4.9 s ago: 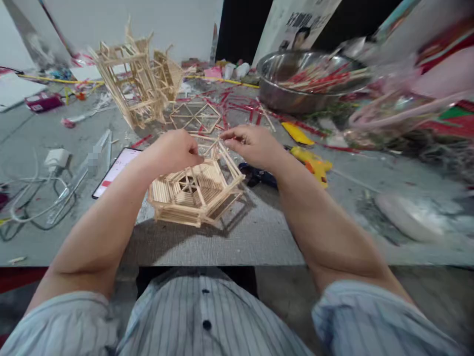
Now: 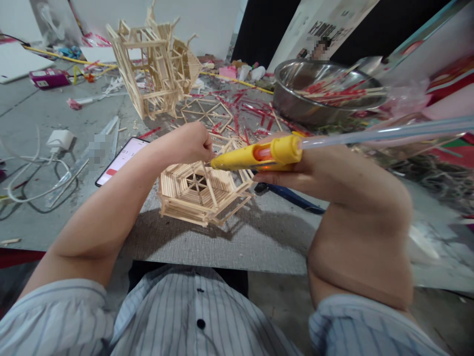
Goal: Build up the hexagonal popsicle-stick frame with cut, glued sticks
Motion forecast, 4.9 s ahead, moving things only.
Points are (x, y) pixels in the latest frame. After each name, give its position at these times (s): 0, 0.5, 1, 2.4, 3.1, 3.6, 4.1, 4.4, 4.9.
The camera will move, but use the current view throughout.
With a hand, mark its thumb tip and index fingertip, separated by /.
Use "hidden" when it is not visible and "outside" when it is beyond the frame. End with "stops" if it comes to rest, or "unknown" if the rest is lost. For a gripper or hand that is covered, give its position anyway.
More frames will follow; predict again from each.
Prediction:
yellow hot glue gun: (263, 155) (264, 155) hidden (285, 121) stops

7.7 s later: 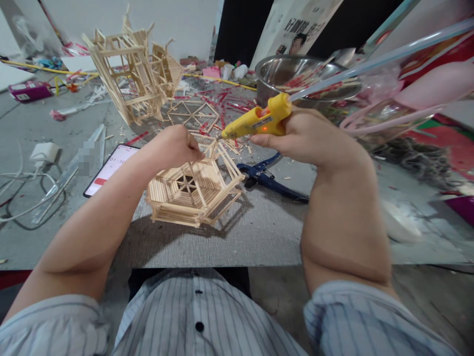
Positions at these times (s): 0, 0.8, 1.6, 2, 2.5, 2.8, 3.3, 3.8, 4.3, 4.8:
right hand: (250, 140)/(252, 134) (248, 140)/(256, 140) (248, 139)/(255, 141) (246, 139)/(252, 138) (249, 141)/(263, 145) (248, 141)/(259, 144) (254, 140)/(274, 138) (254, 138)/(262, 134) (250, 139)/(258, 140) (250, 139)/(259, 140)

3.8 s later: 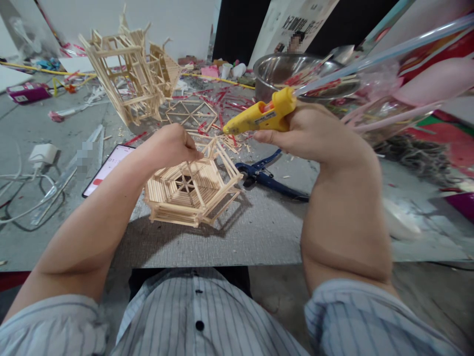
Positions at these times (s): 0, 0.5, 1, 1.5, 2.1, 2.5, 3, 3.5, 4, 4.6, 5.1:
yellow hot glue gun: (265, 114) (262, 116) (262, 116) (259, 117) (259, 116) (261, 116) (250, 137) (242, 143) stops
left hand: (197, 158)/(186, 164) (196, 157)/(186, 164) (196, 157)/(186, 164) (197, 158)/(188, 164) (198, 157)/(188, 164) (197, 158)/(188, 165) (191, 159)/(191, 165) (190, 159)/(191, 167) stops
right hand: (252, 137)/(260, 133) (247, 138)/(256, 139) (248, 138)/(257, 139) (247, 139)/(255, 138) (245, 138)/(249, 137) (245, 140)/(253, 137) (236, 159)/(240, 156) (231, 164)/(230, 160) (229, 169)/(223, 159) stops

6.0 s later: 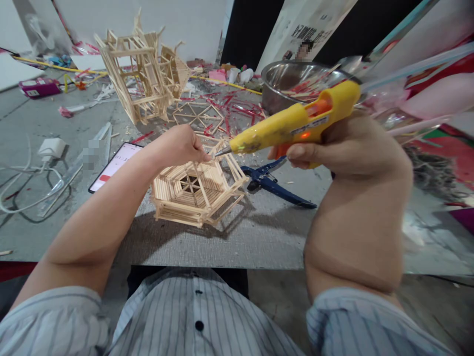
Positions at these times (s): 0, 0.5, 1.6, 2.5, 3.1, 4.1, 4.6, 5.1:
yellow hot glue gun: (300, 122) (299, 119) (297, 120) (297, 119) (298, 118) (302, 107) (330, 133) (330, 140)
left hand: (206, 160)/(193, 166) (207, 160)/(194, 166) (205, 160)/(197, 165) (206, 159)/(192, 167) (204, 161)/(194, 166) (212, 136)/(207, 143) (101, 130)/(125, 127) (146, 118)/(138, 117)
right hand: (276, 155)/(279, 152) (275, 149)/(277, 150) (280, 148)/(281, 148) (281, 150)/(280, 149) (278, 149)/(279, 148) (275, 129)/(292, 131) (309, 138)/(315, 142) (316, 141)/(328, 141)

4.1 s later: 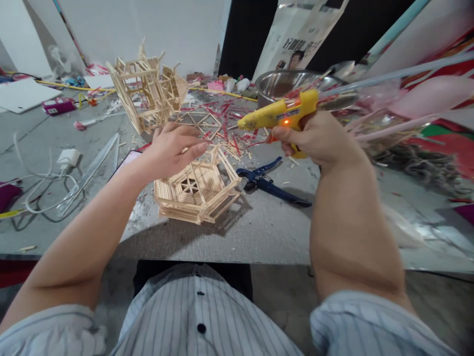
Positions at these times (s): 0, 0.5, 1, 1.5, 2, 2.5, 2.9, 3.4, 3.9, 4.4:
yellow hot glue gun: (285, 115) (314, 137) (318, 143) (310, 144) (312, 145) (313, 140) (306, 140) stops
thin wooden stick: hidden hidden hidden hidden hidden (171, 107) (207, 135) (229, 165) (226, 174) (221, 178)
left hand: (206, 142)/(203, 149) (113, 141)/(133, 138) (150, 129)/(143, 128) (173, 149)/(173, 152) (170, 153)/(164, 155) (168, 119)/(165, 122) (202, 156)/(201, 151) (216, 168)/(217, 171) (217, 176)/(218, 177) (215, 176)/(215, 179)
right hand: (264, 134)/(278, 136) (296, 141)/(303, 145) (305, 144)/(318, 144) (300, 140)/(309, 146) (301, 139)/(310, 144) (305, 139)/(309, 142) (300, 145)/(299, 142) stops

